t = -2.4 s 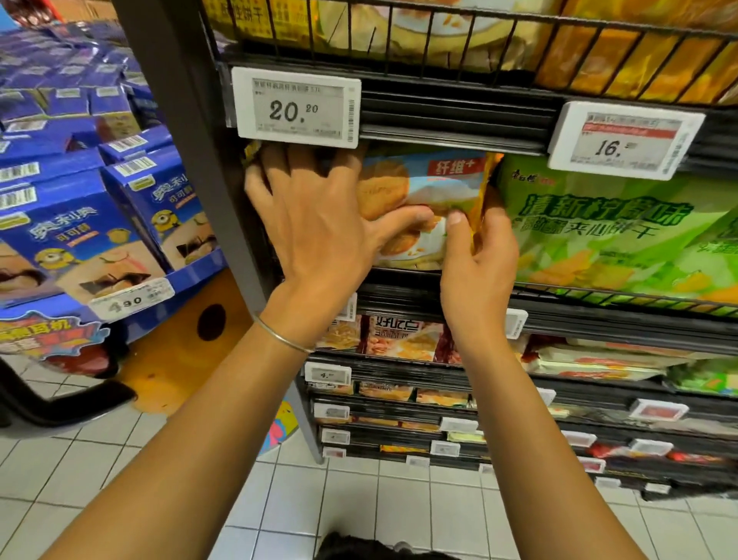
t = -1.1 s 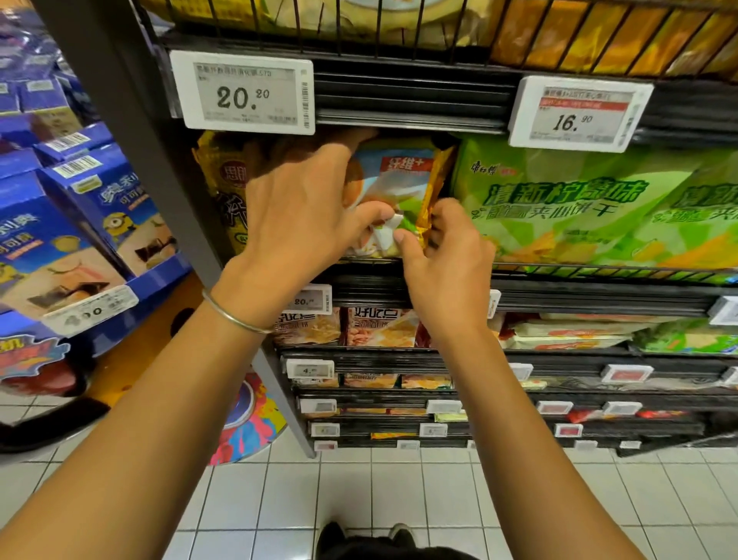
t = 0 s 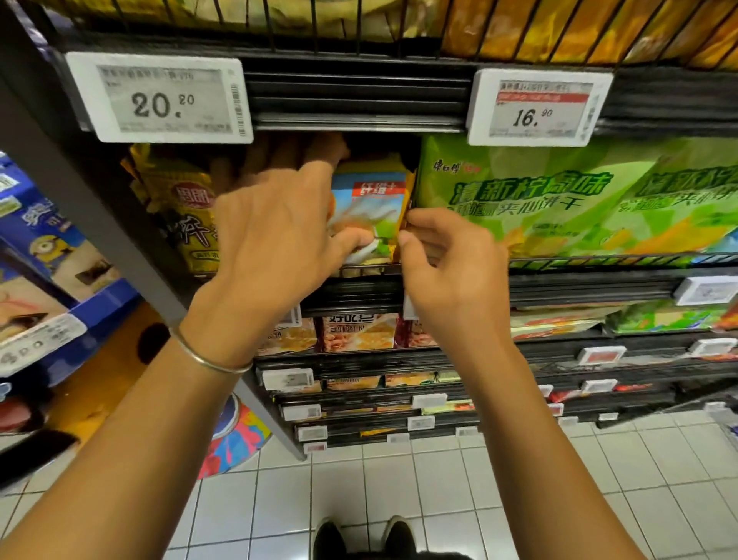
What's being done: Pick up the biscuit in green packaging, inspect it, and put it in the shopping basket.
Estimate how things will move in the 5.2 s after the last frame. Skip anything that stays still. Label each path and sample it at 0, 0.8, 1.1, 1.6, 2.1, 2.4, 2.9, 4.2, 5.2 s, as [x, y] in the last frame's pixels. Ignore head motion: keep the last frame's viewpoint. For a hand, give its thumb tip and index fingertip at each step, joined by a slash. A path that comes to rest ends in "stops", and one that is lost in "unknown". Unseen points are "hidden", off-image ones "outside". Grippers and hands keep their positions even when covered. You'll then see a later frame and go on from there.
yellow biscuit pack: [283, 210] [293, 224] stops
green lemon biscuit pack: [525, 199] [528, 205] [547, 221] [562, 342] [479, 521] outside outside outside outside
left hand: [371, 232]/[317, 191] [516, 223]/[415, 171] [531, 237]/[455, 212] [509, 313]/[431, 265] [393, 486]/[400, 457] outside outside outside outside
right hand: [403, 231]/[402, 218] [596, 190]/[641, 156] [602, 232]/[626, 183] [717, 295]/[615, 238] [543, 486]/[515, 440] outside/[487, 549] outside outside/[610, 552] outside

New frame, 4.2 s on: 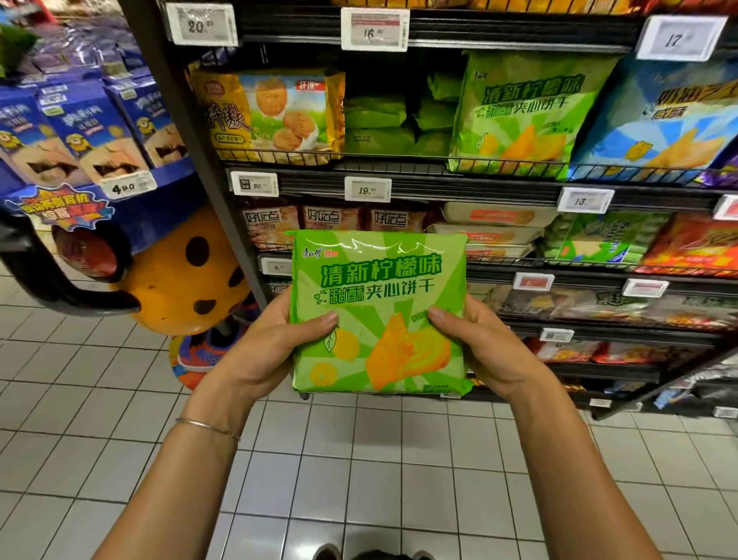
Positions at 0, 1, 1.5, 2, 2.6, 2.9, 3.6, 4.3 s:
green lemon biscuit pack: [379, 312] [379, 318] [375, 324] [375, 333] [372, 340] [373, 303] [383, 345] [363, 338]
left hand: [335, 322]/[343, 290] [321, 322]/[341, 304] [336, 329]/[340, 308] [330, 343]/[345, 320] [299, 307]/[316, 297] [281, 300]/[339, 324] [295, 305]/[326, 294] [318, 327]/[294, 307]
right hand: [428, 311]/[414, 290] [430, 311]/[412, 295] [439, 299]/[409, 296] [434, 306]/[409, 296] [444, 299]/[439, 272] [448, 298]/[411, 327] [421, 328]/[423, 308] [425, 294]/[384, 307]

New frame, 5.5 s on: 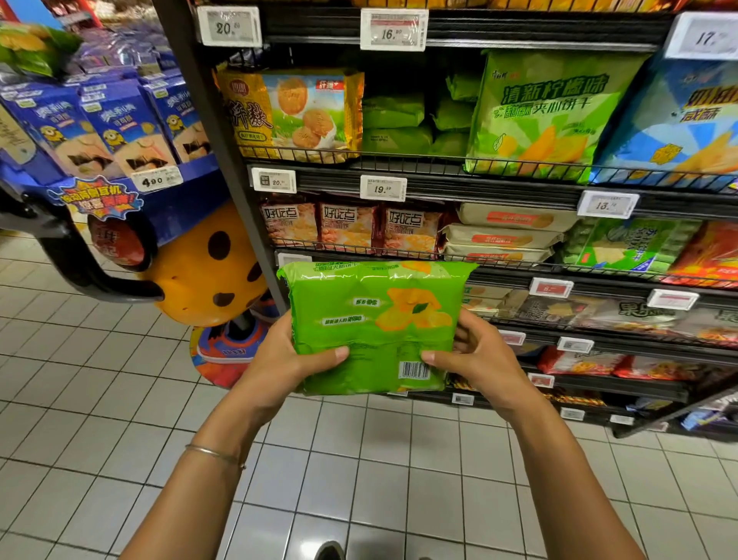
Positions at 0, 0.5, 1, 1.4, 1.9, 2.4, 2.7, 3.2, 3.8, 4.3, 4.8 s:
green lemon biscuit pack: [375, 327] [380, 332] [402, 334] [420, 338] [421, 273] [396, 198] [422, 144] [416, 116] [420, 110] [407, 119] [398, 126]
left hand: [346, 350]/[334, 309] [343, 340]/[347, 314] [377, 362]/[369, 324] [394, 324]/[384, 313] [484, 295]/[441, 259] [377, 182]/[375, 178] [389, 106]/[370, 112] [379, 84]/[349, 80] [381, 104]/[364, 74] [380, 134]/[347, 95] [440, 135]/[425, 105]
right hand: [421, 354]/[424, 310] [446, 320]/[431, 310] [466, 351]/[453, 316] [484, 331]/[469, 316] [447, 328]/[445, 265] [449, 196]/[454, 179] [466, 140]/[473, 136] [447, 102]/[463, 109] [454, 109]/[468, 107] [439, 128]/[464, 113] [500, 142]/[500, 129]

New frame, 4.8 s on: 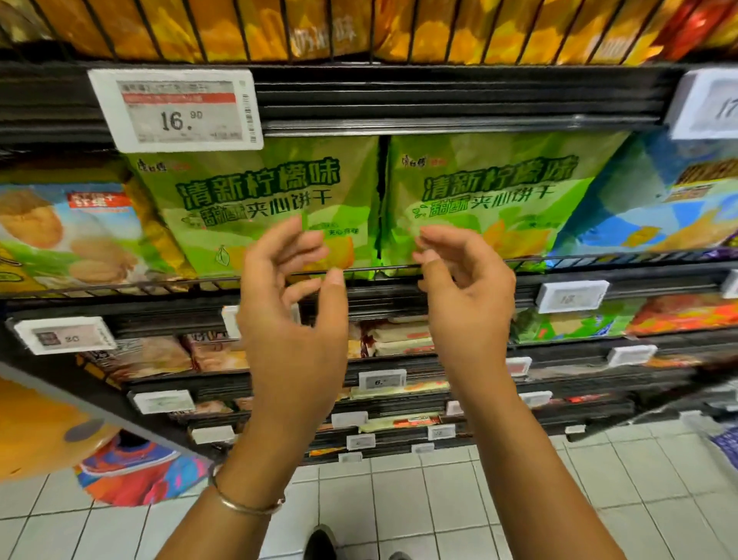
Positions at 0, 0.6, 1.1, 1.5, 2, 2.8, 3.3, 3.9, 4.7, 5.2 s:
green lemon biscuit pack: [490, 202] [487, 194] [495, 194] [491, 286] [435, 526] outside outside outside outside outside
left hand: [331, 270]/[295, 223] [429, 243]/[387, 198] [443, 230]/[404, 191] [440, 320]/[400, 283] [322, 494]/[352, 468] outside outside outside outside outside
right hand: [429, 252]/[425, 232] [531, 246]/[554, 209] [558, 215]/[572, 183] [547, 294]/[540, 286] [521, 479]/[500, 482] outside outside outside outside outside

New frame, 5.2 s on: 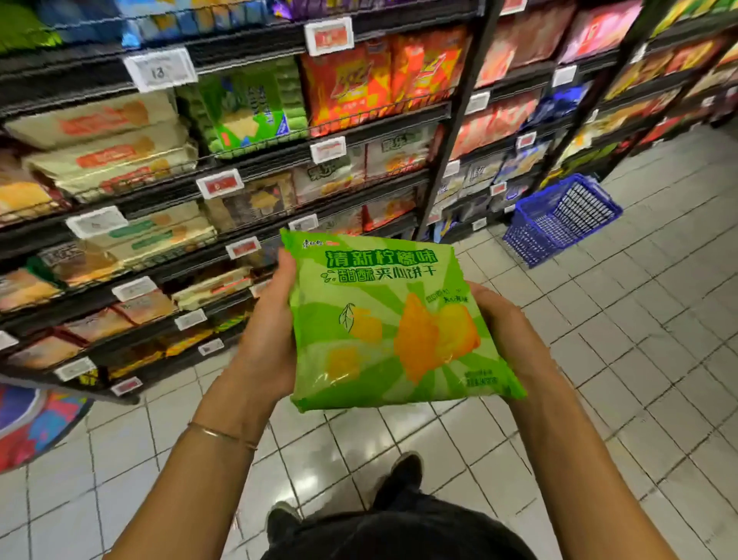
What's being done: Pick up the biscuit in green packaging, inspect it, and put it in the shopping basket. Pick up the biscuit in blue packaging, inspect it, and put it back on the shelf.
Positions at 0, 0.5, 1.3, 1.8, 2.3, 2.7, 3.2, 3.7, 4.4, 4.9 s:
green lemon biscuit pack: [390, 323] [554, 274] [653, 168] [647, 180] [543, 231] [539, 238] stops
blue cheese biscuit pack: [190, 16] [190, 16] [190, 16] [190, 16] [190, 16] [190, 16] [190, 16] [190, 16] [190, 16] outside
left hand: [285, 252]/[349, 257] [546, 174]/[552, 213] [629, 133]/[651, 126] [654, 149]/[640, 156] [540, 223]/[544, 222] [556, 192]/[557, 194] [631, 87]/[626, 91] [653, 179]/[625, 188] [386, 99]/[364, 114] outside
right hand: [449, 288]/[434, 293] [584, 305]/[591, 300] [729, 142]/[703, 152] [692, 165]/[686, 163] [558, 215]/[556, 223] [583, 199]/[583, 198] [707, 91]/[683, 101] [659, 117]/[629, 138] [438, 81]/[424, 95] outside

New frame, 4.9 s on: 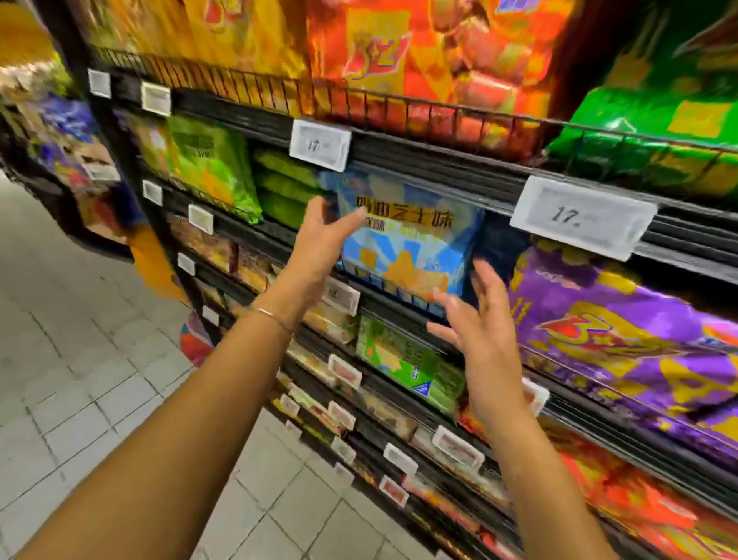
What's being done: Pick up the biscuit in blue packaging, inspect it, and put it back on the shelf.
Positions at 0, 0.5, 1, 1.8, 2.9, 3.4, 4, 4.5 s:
blue cheese biscuit pack: [404, 237] [381, 231] [286, 280] [173, 422] outside outside outside [213, 467]
left hand: [361, 218]/[349, 208] [347, 181]/[333, 188] [275, 243]/[285, 271] [200, 398]/[220, 414] [169, 554]/[210, 511] outside [239, 516]/outside [211, 472]/[274, 341]
right hand: [449, 296]/[476, 258] [436, 263]/[454, 228] [347, 291]/[376, 269] [253, 433]/[283, 403] outside outside outside/[267, 526] [300, 476]/[248, 383]

